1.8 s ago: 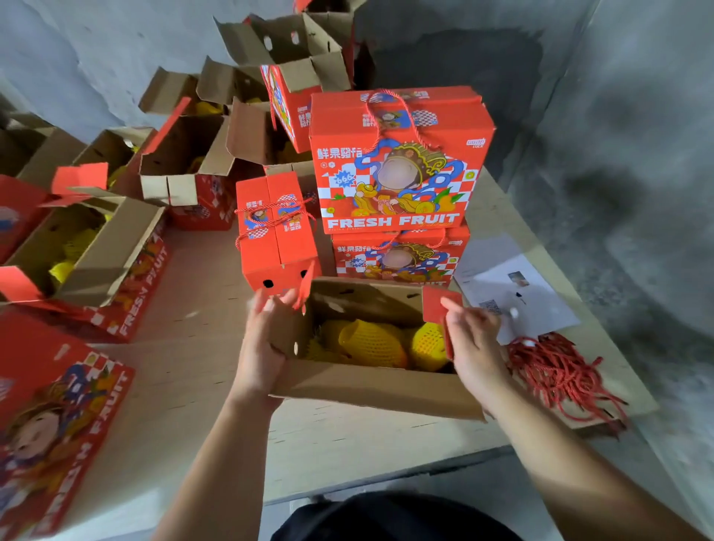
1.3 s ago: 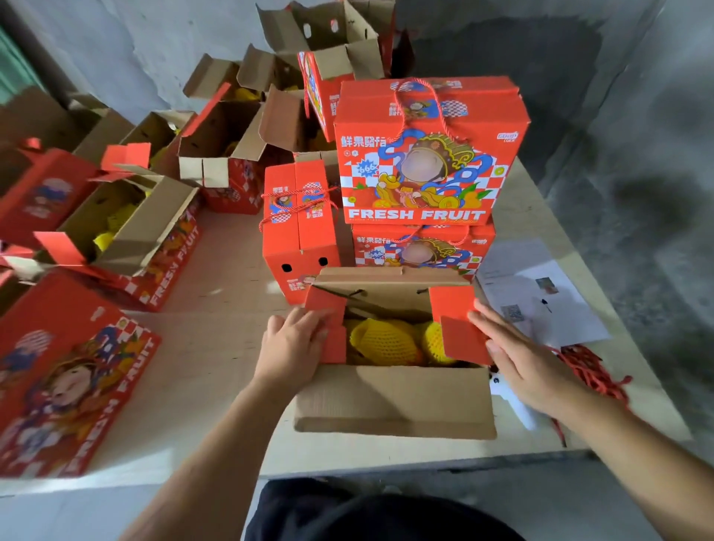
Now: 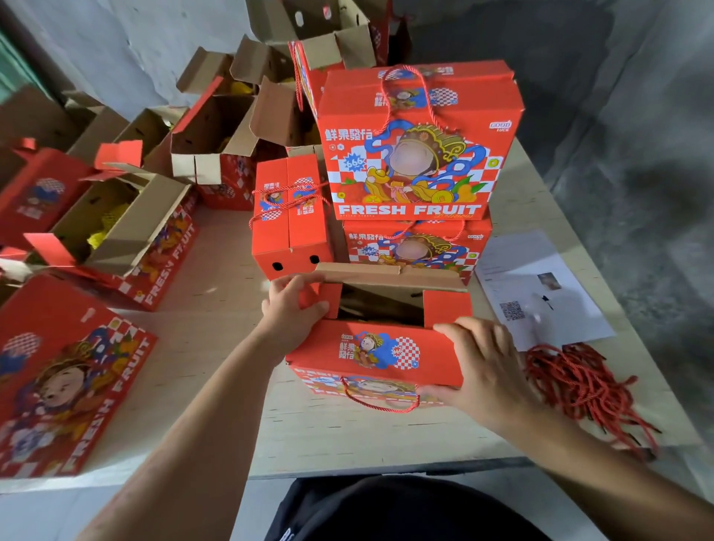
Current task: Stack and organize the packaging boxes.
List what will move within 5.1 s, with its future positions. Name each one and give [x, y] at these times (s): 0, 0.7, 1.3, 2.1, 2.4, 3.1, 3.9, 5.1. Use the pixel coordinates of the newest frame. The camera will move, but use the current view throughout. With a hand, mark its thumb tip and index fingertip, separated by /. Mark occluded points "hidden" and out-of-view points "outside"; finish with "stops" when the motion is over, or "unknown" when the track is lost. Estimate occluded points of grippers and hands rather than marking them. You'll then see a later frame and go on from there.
left hand: [323, 301]/[327, 279] [348, 329]/[328, 333] [347, 324]/[319, 291] [304, 308]/[286, 284] [348, 319]/[321, 284] [357, 320]/[322, 279] [381, 380]/[364, 317] [358, 384]/[326, 328]
right hand: [420, 391]/[441, 325] [425, 308]/[446, 282] [447, 277]/[464, 252] [444, 280]/[428, 289] [416, 335]/[417, 284] [416, 321]/[421, 275] [419, 309]/[433, 298] [409, 390]/[421, 325]

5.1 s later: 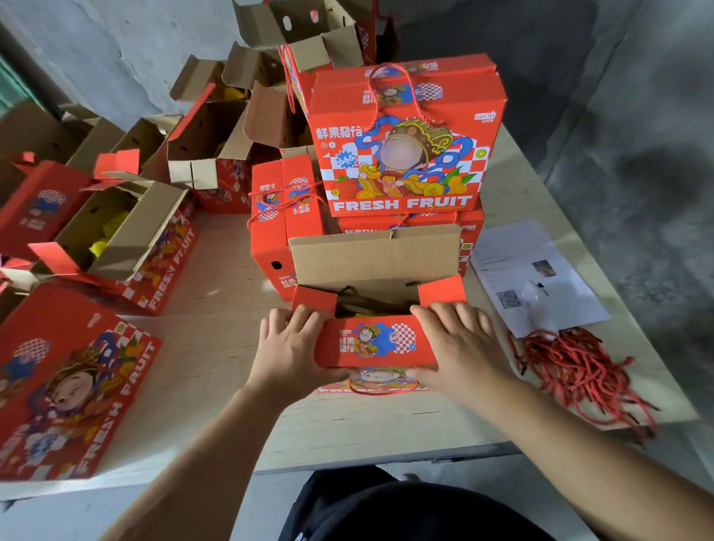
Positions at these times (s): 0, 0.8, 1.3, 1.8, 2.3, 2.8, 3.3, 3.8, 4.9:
red fruit gift box with rope handles: [377, 323] [385, 333] [386, 328] [388, 329] [385, 337] [355, 354] [344, 352] [254, 318] [237, 157]
left hand: [359, 374]/[326, 322] [321, 309]/[299, 305] [360, 309]/[339, 273] [358, 300]/[343, 272] [333, 320]/[299, 287] [290, 371]/[309, 399] [281, 291]/[286, 317] [124, 335]/[184, 258] [146, 187]/[168, 190]
right hand: [409, 378]/[419, 315] [443, 249]/[437, 277] [408, 308]/[421, 265] [404, 306]/[411, 265] [407, 307]/[448, 268] [352, 359]/[369, 340] [247, 329]/[241, 312] [111, 123]/[119, 176] [193, 158]/[218, 126]

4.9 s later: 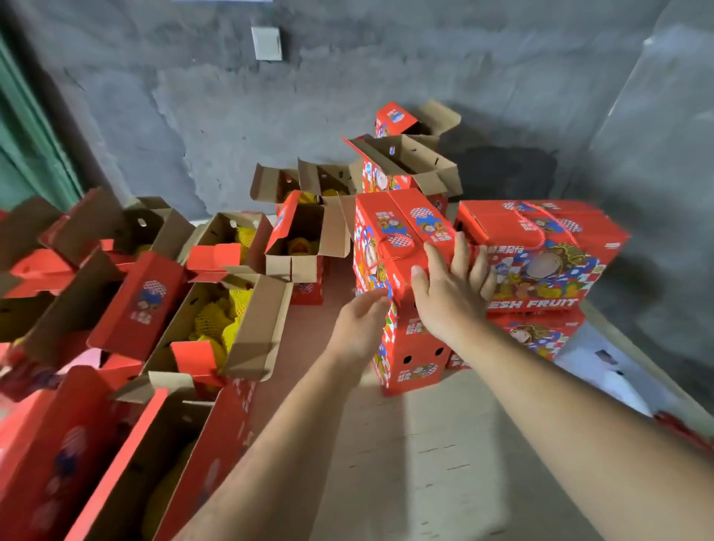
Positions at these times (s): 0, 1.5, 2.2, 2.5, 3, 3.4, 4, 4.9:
red fruit gift box with rope handles: [402, 262] [416, 265] stops
red fruit gift box with rope handles: [167, 463] [481, 482] [489, 456] [501, 467] [502, 471] [506, 471] [502, 474] [495, 471]
left hand: [385, 292]/[395, 294] [559, 508]/[545, 504] [453, 420]/[432, 384] [445, 404]/[424, 375] [450, 430]/[434, 415] [461, 453]/[446, 426] [462, 420]/[457, 448] [422, 438]/[443, 427]
right hand: [417, 267]/[429, 241] [602, 508]/[574, 439] [603, 488]/[575, 424] [615, 490]/[583, 424] [614, 471]/[572, 446] [597, 454]/[562, 436] [623, 448]/[582, 423] [578, 441]/[597, 407]

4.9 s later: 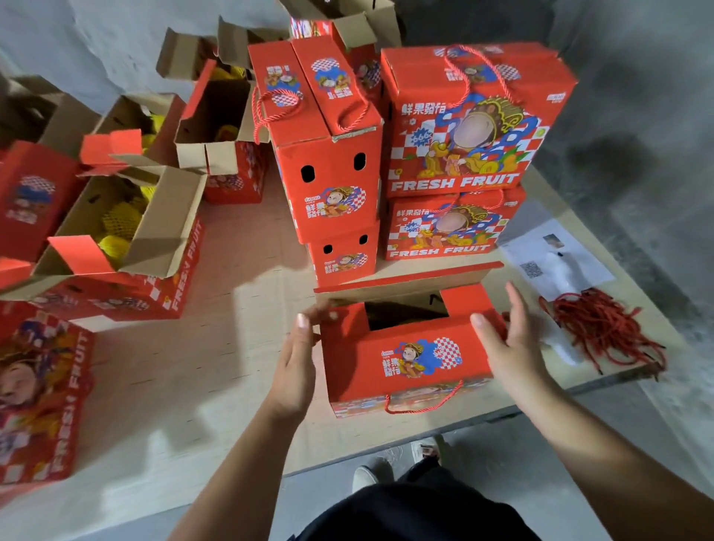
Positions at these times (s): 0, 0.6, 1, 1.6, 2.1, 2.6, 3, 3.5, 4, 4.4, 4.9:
red fruit gift box with rope handles: [407, 346] [412, 350] [413, 348] [409, 349] [405, 352] [437, 353] [423, 359] [437, 361] [444, 367] [444, 362] [438, 367]
left hand: [304, 317]/[336, 307] [361, 346]/[327, 343] [385, 328]/[359, 296] [390, 335]/[369, 289] [396, 334]/[371, 284] [390, 343]/[380, 307] [465, 406]/[428, 370] [365, 311]/[358, 292] [384, 356]/[372, 310] [390, 354]/[373, 319] [389, 362]/[379, 325]
right hand: [474, 313]/[505, 281] [454, 309]/[474, 301] [450, 311]/[454, 281] [441, 334]/[460, 272] [433, 347]/[465, 283] [407, 374]/[486, 346] [452, 356]/[436, 300] [486, 291]/[469, 279] [475, 308]/[472, 271] [497, 316]/[528, 301] [490, 331]/[502, 315]

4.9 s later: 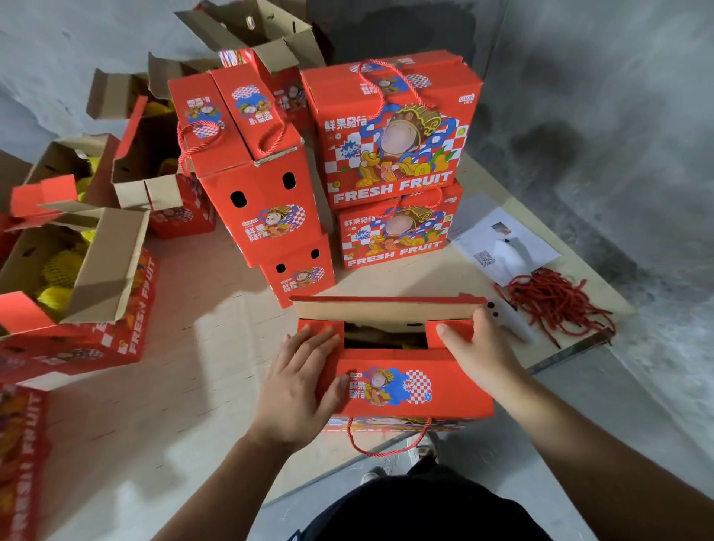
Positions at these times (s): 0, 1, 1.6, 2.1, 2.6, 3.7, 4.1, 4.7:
red fruit gift box with rope handles: [396, 368] [389, 372] [387, 375] [387, 376] [392, 379] [409, 358] [404, 355] [430, 365]
left hand: [345, 372]/[334, 337] [352, 354]/[350, 307] [362, 357]/[351, 307] [365, 358]/[355, 308] [394, 412]/[372, 351] [419, 378]/[371, 329] [381, 375]/[372, 345] [514, 430]/[472, 378]
right hand: [442, 325]/[452, 308] [441, 359]/[435, 313] [441, 361]/[445, 306] [417, 356]/[415, 312] [412, 362]/[412, 313] [441, 337]/[467, 288] [393, 402]/[411, 325] [418, 357]/[409, 310]

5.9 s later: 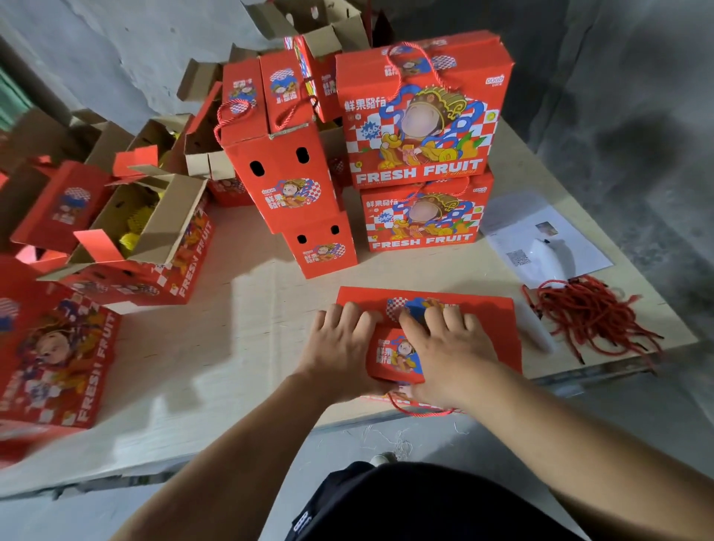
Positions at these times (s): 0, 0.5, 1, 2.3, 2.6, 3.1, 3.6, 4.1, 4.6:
red fruit gift box with rope handles: [424, 346] [425, 349] [420, 348] [410, 349] [409, 350] [402, 345] [395, 357] [395, 351] [333, 312]
left hand: [402, 385]/[370, 324] [404, 383]/[376, 325] [406, 383]/[372, 325] [404, 392]/[365, 327] [404, 390]/[371, 321] [349, 327]/[364, 344] [341, 264]/[339, 256] [338, 305]/[350, 307] [222, 247]/[228, 242]
right hand: [397, 384]/[403, 303] [403, 390]/[413, 318] [403, 394]/[423, 313] [422, 323]/[403, 292] [410, 349]/[406, 292] [401, 351]/[423, 349] [384, 317]/[371, 298] [361, 350]/[350, 324] [336, 147]/[345, 189]

